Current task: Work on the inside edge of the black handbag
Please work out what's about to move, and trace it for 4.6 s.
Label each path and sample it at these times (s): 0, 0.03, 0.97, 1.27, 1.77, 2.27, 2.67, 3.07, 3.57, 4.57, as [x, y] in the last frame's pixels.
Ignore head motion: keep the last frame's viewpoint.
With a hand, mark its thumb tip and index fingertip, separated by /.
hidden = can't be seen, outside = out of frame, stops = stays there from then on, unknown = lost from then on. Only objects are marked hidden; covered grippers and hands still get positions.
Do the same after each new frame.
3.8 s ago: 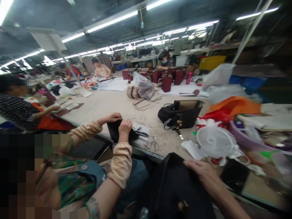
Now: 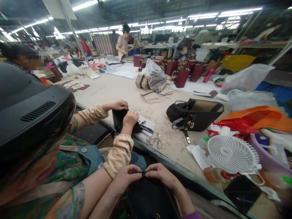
black handbag with gold zipper: [151, 198] [151, 198] [141, 192] [147, 203] [150, 208] [151, 207] [150, 208] [148, 207] [150, 207] [146, 204]
right hand: [146, 176]/[144, 176] [146, 176]/[144, 176] [141, 176]/[142, 179] [145, 178]/[145, 181] [148, 179]/[147, 182] [149, 179]/[148, 182] [147, 180]/[147, 183] [147, 180]/[145, 183] [147, 181]/[146, 183] [144, 180]/[143, 183]

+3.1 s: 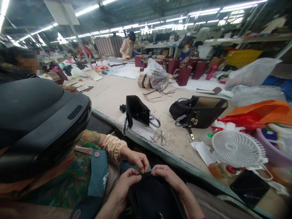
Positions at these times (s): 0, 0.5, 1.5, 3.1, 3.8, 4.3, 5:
left hand: [142, 176]/[138, 176] [145, 176]/[140, 175] [143, 173]/[136, 176] [137, 174]/[138, 175] [133, 170]/[136, 173] [137, 174]/[131, 178] [133, 174]/[134, 180]

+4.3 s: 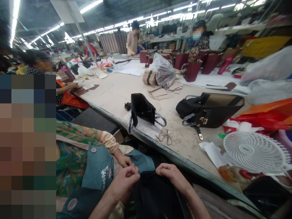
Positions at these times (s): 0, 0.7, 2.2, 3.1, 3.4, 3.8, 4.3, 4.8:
black handbag with gold zipper: [160, 196] [157, 197] [155, 194] [146, 177] [148, 190] [153, 200] stops
left hand: [142, 175]/[136, 178] [138, 175]/[139, 180] [145, 171]/[144, 172] [144, 175]/[142, 176] unknown
right hand: [158, 172]/[157, 175] [157, 174]/[156, 176] [153, 172]/[152, 174] [151, 172]/[151, 176] [151, 175]/[150, 178] stops

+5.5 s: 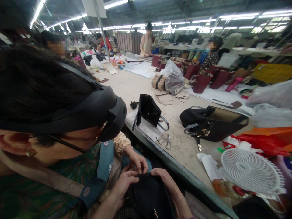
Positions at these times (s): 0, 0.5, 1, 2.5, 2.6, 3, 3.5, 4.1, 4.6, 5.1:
black handbag with gold zipper: [151, 196] [153, 198] [152, 194] [151, 193] [152, 194] [155, 196] [154, 197] [153, 200] stops
right hand: [153, 174]/[150, 177] [154, 174]/[151, 177] [153, 171]/[150, 174] [152, 170]/[149, 173] [152, 171]/[150, 173] [154, 176]/[153, 174] [155, 179]/[153, 178] [158, 182]/[156, 177] [159, 181]/[159, 178] [160, 183]/[158, 178]

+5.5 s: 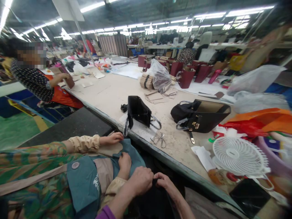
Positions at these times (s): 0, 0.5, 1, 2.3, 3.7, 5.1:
black handbag with gold zipper: [153, 201] [153, 201] [156, 205] [164, 202] [164, 202] [167, 211]
left hand: [149, 179]/[150, 180] [144, 180]/[147, 176] [148, 179]/[150, 182] [149, 176]/[148, 177] [151, 179]/[152, 178] [147, 188]/[147, 181]
right hand: [156, 183]/[153, 180] [157, 183]/[154, 180] [157, 183]/[154, 180] [165, 181]/[160, 178] [165, 182]/[159, 180] [169, 185]/[162, 181]

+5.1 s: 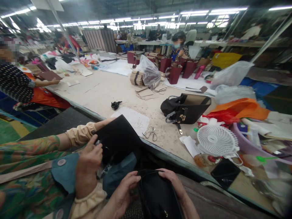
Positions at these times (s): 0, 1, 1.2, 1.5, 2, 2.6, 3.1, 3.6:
black handbag with gold zipper: [159, 195] [163, 196] outside outside [191, 218] [192, 214] [186, 211] outside
right hand: [159, 172]/[154, 170] [193, 172]/[186, 166] [232, 207]/[203, 191] [218, 202]/[196, 194] [203, 191]/[190, 190] [194, 187]/[192, 191] [192, 187]/[194, 193] [193, 193]/[193, 197]

